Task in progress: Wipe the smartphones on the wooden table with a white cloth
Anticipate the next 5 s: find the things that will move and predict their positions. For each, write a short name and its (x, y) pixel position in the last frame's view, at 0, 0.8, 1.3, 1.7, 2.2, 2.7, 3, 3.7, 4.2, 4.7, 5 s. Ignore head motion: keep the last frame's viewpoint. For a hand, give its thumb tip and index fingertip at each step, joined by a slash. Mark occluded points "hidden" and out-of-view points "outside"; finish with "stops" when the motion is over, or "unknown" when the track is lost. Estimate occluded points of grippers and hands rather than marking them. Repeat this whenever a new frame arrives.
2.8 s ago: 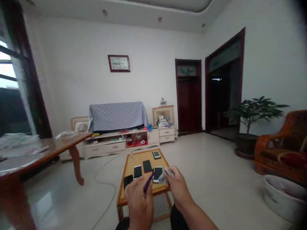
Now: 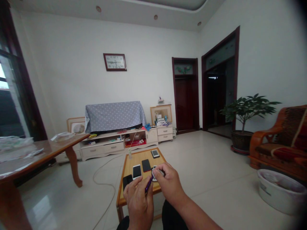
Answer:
purple smartphone: (149, 185) (145, 183) (146, 182) (145, 183) (146, 184) (146, 186) (145, 188) (144, 180) (148, 185) (153, 179) (156, 176)
white cloth: (155, 175) (154, 187) (154, 184) (155, 174) (146, 185) (152, 174) (149, 179) (153, 176) (157, 183) (166, 178) (168, 177)
left hand: (149, 186)/(149, 178) (147, 185)/(145, 177) (147, 185)/(145, 176) (147, 185)/(146, 177) (147, 188)/(148, 180) (147, 186)/(146, 178) (146, 187)/(147, 178) (148, 183)/(145, 175) (151, 181)/(151, 177) (151, 178)/(146, 167) (155, 181)/(152, 175)
right hand: (155, 173)/(154, 176) (152, 177)/(148, 172) (153, 174)/(149, 169) (158, 168)/(156, 166) (148, 184)/(149, 185) (152, 174)/(152, 177) (150, 178)/(151, 180) (152, 173)/(150, 172) (155, 181)/(153, 179) (165, 165)/(164, 169) (168, 163)/(166, 167)

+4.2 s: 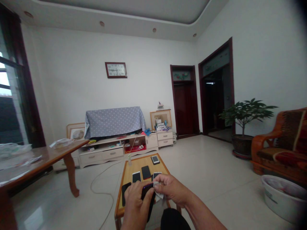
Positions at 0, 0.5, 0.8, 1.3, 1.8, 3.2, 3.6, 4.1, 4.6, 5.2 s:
purple smartphone: (148, 194) (154, 187) (157, 184) (159, 186) (159, 182) (160, 175) (160, 175) (159, 173) (156, 176) (155, 179)
white cloth: (158, 192) (166, 186) (169, 185) (165, 187) (167, 177) (165, 186) (166, 182) (162, 189) (157, 203) (160, 194)
left hand: (152, 190)/(152, 186) (152, 186)/(146, 175) (155, 189)/(153, 183) (156, 195)/(158, 183) (155, 196)/(159, 185) (156, 198)/(161, 184) (157, 198)/(161, 184) (155, 199)/(158, 185) (153, 200)/(155, 185) (149, 202)/(156, 187)
right hand: (155, 189)/(154, 187) (166, 173)/(164, 177) (169, 170)/(167, 175) (166, 174)/(164, 176) (171, 170)/(168, 170) (166, 179)/(167, 184) (168, 175)/(169, 180) (162, 183)/(165, 184) (156, 194)/(162, 194) (159, 194)/(160, 196)

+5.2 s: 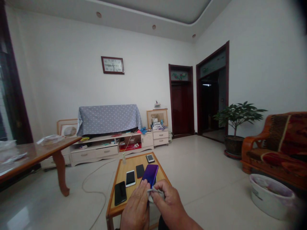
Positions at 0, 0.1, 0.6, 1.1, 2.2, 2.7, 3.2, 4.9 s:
purple smartphone: (149, 178) (149, 179) (150, 183) (150, 185) (149, 198) (151, 201) (145, 218) (122, 200)
white cloth: (153, 194) (155, 189) (158, 192) (149, 201) (164, 184) (168, 189) (155, 187) (121, 207)
left hand: (142, 202)/(149, 187) (142, 202)/(151, 189) (143, 210)/(154, 195) (145, 205)/(148, 187) (146, 193)/(146, 186) (130, 192)/(151, 183) (149, 209)/(157, 190) (116, 189)/(131, 180)
right hand: (153, 194)/(154, 196) (155, 190)/(156, 192) (158, 186)/(163, 191) (150, 195)/(153, 198) (165, 179)/(163, 180) (166, 182)/(161, 182) (155, 184)/(153, 184) (128, 208)/(125, 201)

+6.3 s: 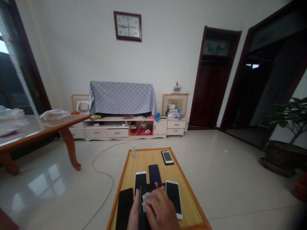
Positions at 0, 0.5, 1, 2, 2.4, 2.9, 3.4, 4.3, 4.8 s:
purple smartphone: (143, 208) (147, 210) (150, 212) (149, 211) (151, 218) (151, 219) (151, 220) (151, 219) (149, 217)
white cloth: (146, 201) (154, 202) (156, 201) (156, 211) (157, 198) (151, 208) (153, 197) (156, 197) (150, 205)
right hand: (149, 205)/(146, 205) (157, 208)/(154, 206) (160, 206)/(156, 205) (159, 210)/(156, 211) (158, 202)/(154, 201) (156, 204)/(151, 203) (155, 201)/(150, 199) (157, 198)/(153, 198) (155, 201)/(151, 200)

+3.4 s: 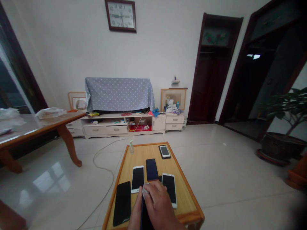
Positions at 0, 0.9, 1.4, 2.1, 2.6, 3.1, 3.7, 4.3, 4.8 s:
purple smartphone: (144, 211) (144, 210) (143, 209) (141, 207) (140, 206) (141, 207) (137, 206) (141, 212) hidden
white cloth: (145, 190) (148, 190) (142, 198) (145, 197) (145, 202) (149, 201) (143, 225) (145, 212) (145, 212)
right hand: (147, 194)/(142, 193) (149, 191)/(145, 191) (147, 194)/(143, 193) (149, 195)/(145, 194) (149, 199)/(144, 198) (152, 202)/(147, 199) (147, 227)/(143, 224) (147, 217)/(142, 216) (147, 214)/(143, 212)

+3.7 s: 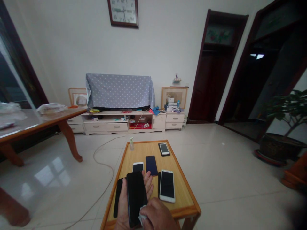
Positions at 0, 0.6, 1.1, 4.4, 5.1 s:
purple smartphone: (137, 197) (141, 203) hidden (145, 207) (144, 198)
white cloth: (142, 215) (145, 204) (145, 203) (149, 195) (143, 209)
left hand: (125, 180)/(145, 172) (136, 182)/(152, 177) unknown
right hand: (146, 216)/(142, 214) (146, 208)/(142, 207) (147, 205)/(143, 203) (152, 197)/(149, 199) (147, 208)/(145, 209)

